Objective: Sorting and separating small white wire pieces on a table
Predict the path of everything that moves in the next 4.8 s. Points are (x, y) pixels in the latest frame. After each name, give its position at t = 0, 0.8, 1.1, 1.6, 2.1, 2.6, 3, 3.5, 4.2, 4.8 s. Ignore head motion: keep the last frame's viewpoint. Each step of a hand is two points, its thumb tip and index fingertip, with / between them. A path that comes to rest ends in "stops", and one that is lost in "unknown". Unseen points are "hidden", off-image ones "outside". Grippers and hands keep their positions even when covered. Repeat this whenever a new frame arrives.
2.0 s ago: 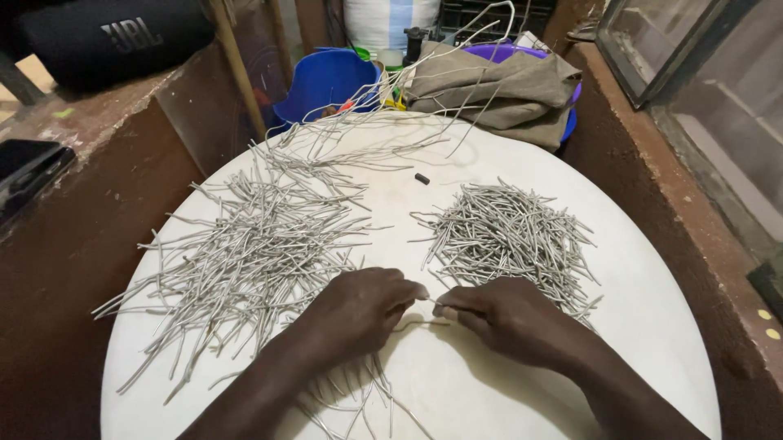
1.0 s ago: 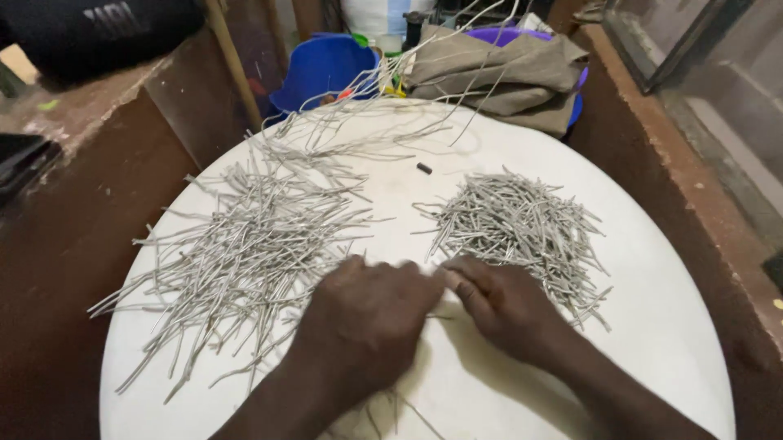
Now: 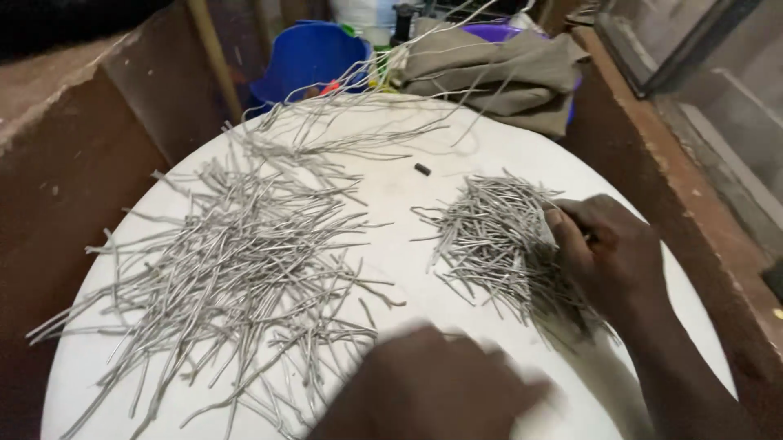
thin white wire piece: hidden hidden hidden hidden hidden (449, 432) outside (448, 316) (455, 299) (450, 307)
left hand: (504, 392)/(506, 377) (449, 320)/(446, 286) (452, 327)/(450, 304) (453, 334)/(451, 315) (419, 299)/(416, 285) (379, 276)/(371, 265) (384, 281)/(373, 276) (407, 307)/(414, 292) (434, 298)/(420, 307) (425, 292)/(428, 317)
right hand: (547, 221)/(545, 215) (496, 273)/(491, 275) (536, 221)/(538, 212) (490, 276)/(509, 302) (563, 354)/(545, 395) (563, 416)/(584, 423) outside (492, 333)/(496, 338) (482, 304)/(471, 303) (458, 321)/(444, 310)

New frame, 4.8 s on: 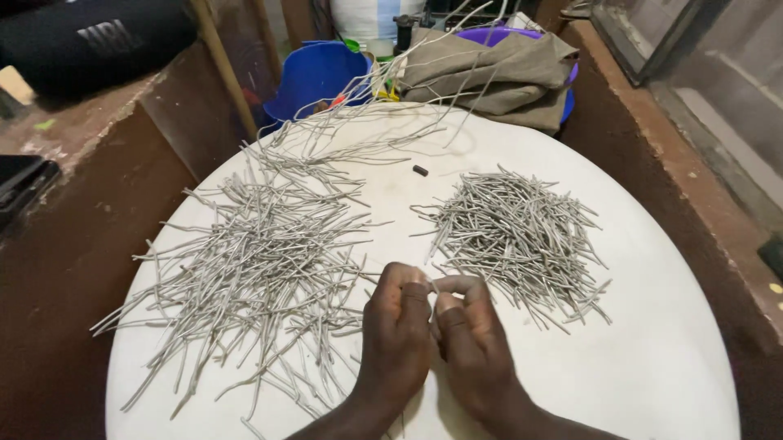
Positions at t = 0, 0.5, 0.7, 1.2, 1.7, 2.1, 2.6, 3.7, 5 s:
thin white wire piece: (432, 285) (434, 267) (417, 278) (436, 270) (452, 281) hidden hidden hidden hidden
left hand: (414, 275)/(418, 297) (413, 271)/(419, 271) (407, 268)/(420, 274) (420, 281)/(425, 276) (431, 295)/(434, 293) (420, 278)/(411, 288) (412, 276)/(405, 285) (403, 275)/(411, 274) (370, 259)/(382, 244)
right hand: (445, 300)/(434, 291) (448, 297)/(461, 312) (424, 295)/(439, 321) (452, 277)/(447, 310) (470, 275)/(486, 304) (476, 265)/(491, 291) (476, 262)/(470, 275) (480, 256)/(488, 286) (487, 252)/(487, 250)

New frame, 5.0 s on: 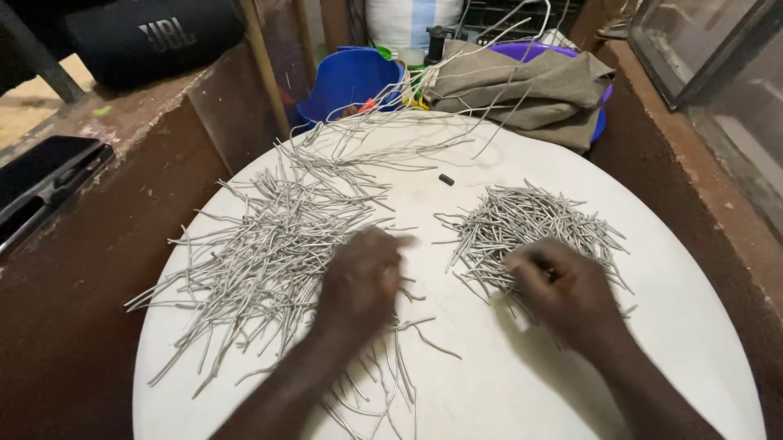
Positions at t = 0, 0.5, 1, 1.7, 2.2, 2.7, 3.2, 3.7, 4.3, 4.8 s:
thin white wire piece: hidden hidden (403, 271) (445, 286) (451, 287) (458, 286) (456, 288) (469, 295) (458, 328) (453, 304)
left hand: (394, 263)/(407, 250) (352, 254)/(356, 255) (404, 256)/(406, 251) (422, 282)/(439, 275) (431, 300)/(433, 297) (447, 288)/(443, 287) (448, 291)/(444, 292) (455, 309)/(455, 308) (441, 340)/(438, 337) (443, 323)/(439, 319)
right hand: (511, 267)/(511, 265) (511, 253)/(509, 247) (482, 276)/(475, 265) (482, 290)/(488, 295) (470, 293)/(459, 285) (473, 289)/(469, 297) (460, 295)/(473, 338) (480, 290)/(485, 340) (461, 325)/(496, 351) (460, 305)/(483, 344)

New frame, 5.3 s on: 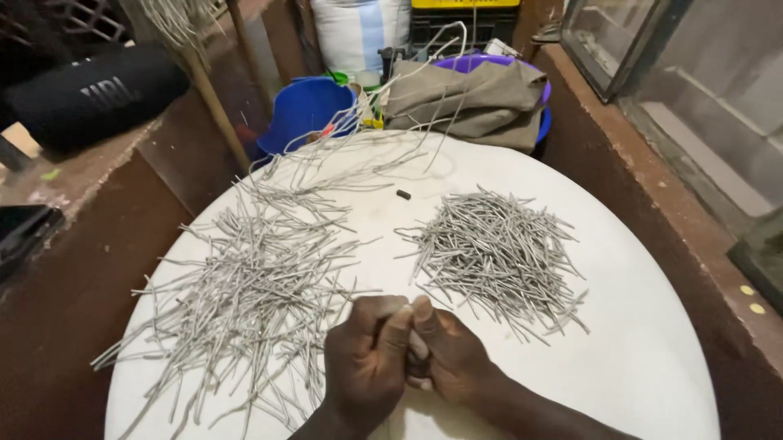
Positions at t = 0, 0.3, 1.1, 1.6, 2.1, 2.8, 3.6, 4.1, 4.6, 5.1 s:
thin white wire piece: (411, 307) (428, 354) (419, 335) (420, 336) (407, 314) hidden hidden hidden hidden hidden
left hand: (407, 317)/(408, 313) (416, 367)/(412, 367) (417, 347)/(402, 361) (421, 338)/(409, 367) (399, 314)/(406, 317) (394, 307)/(404, 290) (312, 295)/(314, 302) (257, 262)/(276, 239) (270, 310)/(264, 316) (269, 298)/(258, 302)
right hand: (425, 300)/(425, 354) (428, 346)/(475, 362) (425, 339)/(471, 352) (426, 341)/(453, 374) (418, 315)/(420, 351) (485, 234)/(486, 227) (443, 276)/(436, 266) (448, 277)/(443, 268) (439, 296)/(434, 284) (429, 300)/(425, 291)

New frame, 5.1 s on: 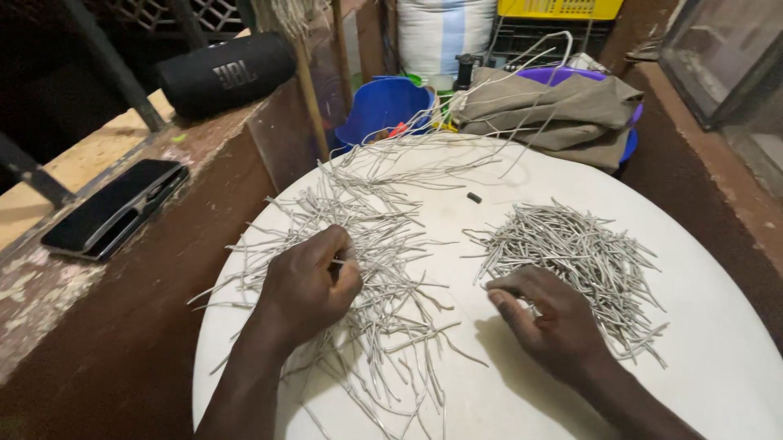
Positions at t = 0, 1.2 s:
thin white wire piece: (346, 262) (476, 299)
left hand: (347, 270)/(337, 272) (464, 300)/(455, 307)

